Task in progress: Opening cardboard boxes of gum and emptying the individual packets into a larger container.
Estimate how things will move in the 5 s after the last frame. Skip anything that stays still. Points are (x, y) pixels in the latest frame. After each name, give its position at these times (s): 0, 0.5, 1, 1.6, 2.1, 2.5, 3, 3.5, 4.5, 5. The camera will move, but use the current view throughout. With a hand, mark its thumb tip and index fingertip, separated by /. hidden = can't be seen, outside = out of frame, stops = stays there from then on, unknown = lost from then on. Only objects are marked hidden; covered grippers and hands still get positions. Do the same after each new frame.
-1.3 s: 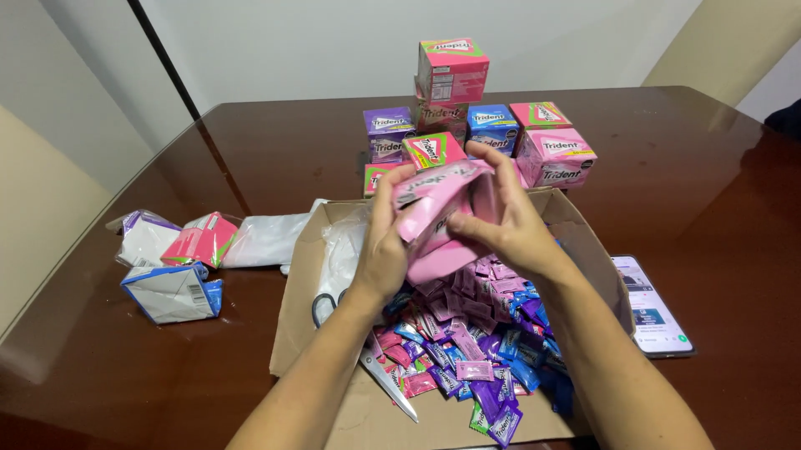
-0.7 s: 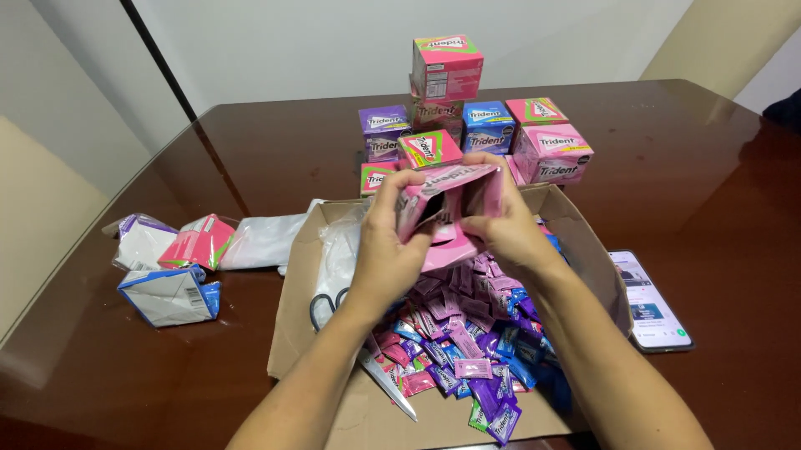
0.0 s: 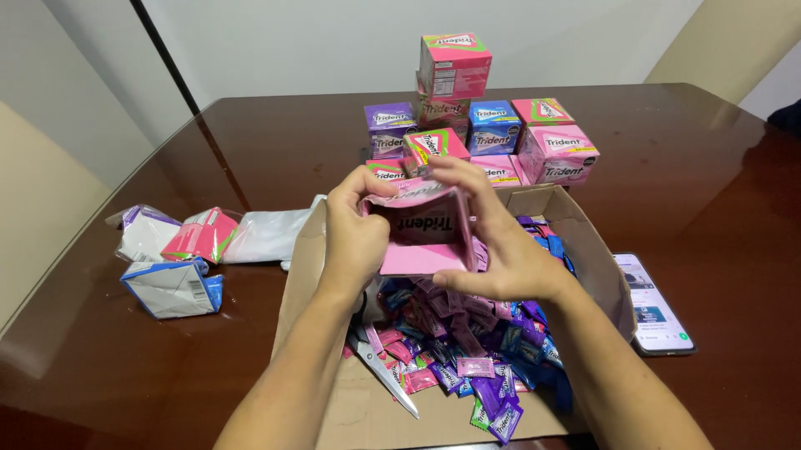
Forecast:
pink Trident gum box: (421, 228) (458, 204) (438, 208) (470, 194) (449, 216) (441, 221) (415, 225) (428, 204) (436, 203) (446, 207)
left hand: (386, 213)/(397, 192) (458, 223)/(432, 163) (399, 206)/(419, 181) (433, 203)/(425, 156) (453, 224)/(441, 203) (420, 223)/(418, 200) (406, 219)/(415, 187) (428, 210)/(422, 194) (451, 218)/(428, 204) (447, 227)/(431, 221)
right hand: (428, 286)/(433, 171) (461, 206)/(474, 159) (485, 190)/(455, 146) (477, 200)/(493, 157) (461, 223)/(469, 166) (455, 280)/(458, 152) (435, 253)/(431, 206) (447, 235)/(445, 181) (458, 210)/(457, 198) (459, 204)/(456, 201)

